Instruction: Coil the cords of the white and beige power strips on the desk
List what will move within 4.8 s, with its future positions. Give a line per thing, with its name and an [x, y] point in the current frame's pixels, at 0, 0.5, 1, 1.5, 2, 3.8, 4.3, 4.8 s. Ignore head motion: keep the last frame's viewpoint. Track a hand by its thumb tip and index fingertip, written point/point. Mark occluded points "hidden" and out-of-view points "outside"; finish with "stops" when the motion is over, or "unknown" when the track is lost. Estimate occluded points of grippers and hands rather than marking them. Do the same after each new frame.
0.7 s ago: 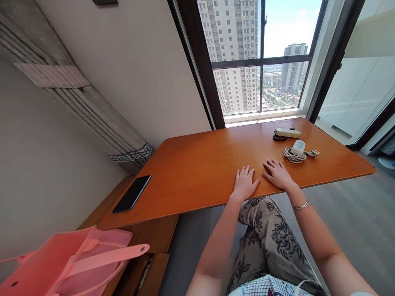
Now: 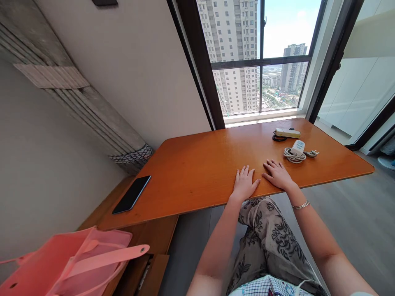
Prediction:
white power strip with white cord: [298, 148] [298, 148] [298, 148] [298, 148] [295, 150] [251, 159] [255, 153] [288, 136]
right hand: [262, 173]/[263, 164] [262, 174]/[263, 164] [284, 160]/[284, 149] [290, 162]/[303, 140] [287, 162]/[296, 147] [256, 165]/[255, 157] [257, 160]/[257, 152] [283, 139]/[282, 142]

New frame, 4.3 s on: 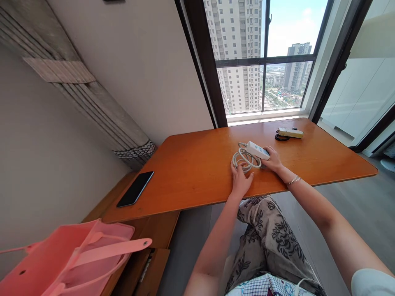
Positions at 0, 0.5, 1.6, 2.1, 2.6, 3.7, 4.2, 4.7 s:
white power strip with white cord: [257, 151] [291, 135] [308, 140] [304, 138] [299, 136] [331, 153] stops
left hand: [251, 174]/[245, 163] [231, 162]/[227, 155] unknown
right hand: [259, 158]/[259, 151] [285, 139]/[284, 142] [302, 140]/[295, 145] unknown

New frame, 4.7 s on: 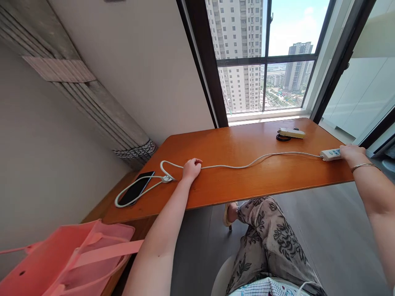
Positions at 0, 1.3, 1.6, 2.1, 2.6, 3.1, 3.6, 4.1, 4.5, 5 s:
beige power strip with black cord: [292, 133] [293, 136] [295, 140] [277, 145] [274, 148] [267, 146] [276, 141] [327, 139] [339, 160] [346, 163]
left hand: [198, 164]/[202, 163] [238, 162]/[240, 160] [238, 162]/[241, 159] [244, 165]/[240, 154] [243, 164]/[241, 161] [237, 162]/[236, 159] [226, 154]/[224, 150] [180, 138]/[190, 139] [178, 146]/[179, 145] [191, 147]/[188, 151]

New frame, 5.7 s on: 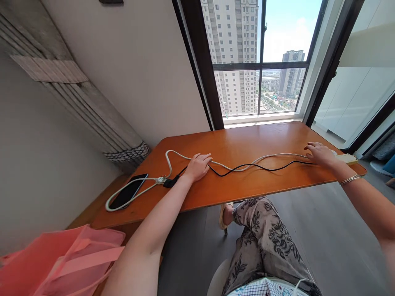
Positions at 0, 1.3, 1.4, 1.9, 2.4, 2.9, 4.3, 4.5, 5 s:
white power strip with white cord: [331, 153] [324, 155] [324, 155] hidden hidden hidden [244, 162] [245, 163] [241, 160]
beige power strip with black cord: [346, 160] [341, 161] [341, 161] [335, 162] [290, 169] [281, 169] [255, 175] stops
left hand: [209, 165]/[214, 160] [234, 160]/[233, 166] [234, 159]/[234, 163] [225, 158]/[223, 159] [241, 155]/[240, 158] [268, 160]/[253, 145] [236, 154]/[238, 154] [239, 159]/[239, 159] [239, 157]/[238, 160]
right hand: [307, 154]/[304, 150] [252, 157]/[256, 158] [252, 152]/[257, 154] [275, 88]/[270, 102] [268, 70]/[257, 86] [250, 56]/[239, 75] [304, 82]/[313, 81] [311, 85]/[320, 81] [318, 96]/[330, 95]

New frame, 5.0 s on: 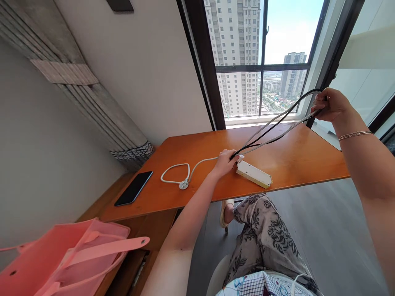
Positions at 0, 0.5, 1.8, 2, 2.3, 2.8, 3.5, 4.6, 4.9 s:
white power strip with white cord: [241, 158] [239, 164] [233, 171] [235, 164] [236, 162] hidden hidden [251, 167] [253, 171]
beige power strip with black cord: [254, 173] [252, 179] [224, 193] [232, 186] [237, 184] [249, 186] [245, 194] [240, 191] [241, 187]
left hand: [239, 156]/[239, 159] [242, 158]/[238, 161] [230, 152]/[225, 162] [227, 146]/[224, 155] [230, 140]/[228, 150] [223, 139]/[246, 150] [251, 161]/[248, 162] [247, 155]/[245, 156] [245, 149]/[241, 143]
right hand: [315, 97]/[326, 97] [325, 76]/[312, 83] [302, 141]/[301, 143] [298, 147]/[297, 149] [280, 171]/[288, 172] [242, 128]/[249, 139] [252, 134]/[254, 137] [254, 149]/[257, 143] [255, 144]/[259, 139]

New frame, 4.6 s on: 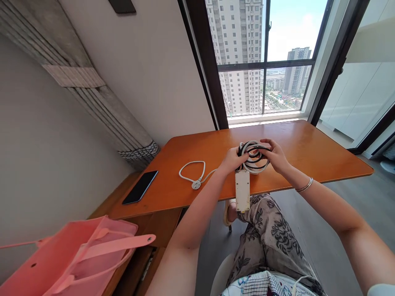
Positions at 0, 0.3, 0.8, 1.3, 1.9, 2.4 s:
left hand: [250, 154]/[247, 155] [248, 148]/[243, 142] [256, 155]/[255, 153] [256, 156]/[255, 156] [261, 156]/[258, 157] [255, 144]/[253, 147]
right hand: [257, 148]/[260, 142] [257, 143]/[262, 138] [256, 144]/[262, 136] [258, 155]/[258, 141] [254, 147]/[249, 138] [252, 146]/[248, 131]

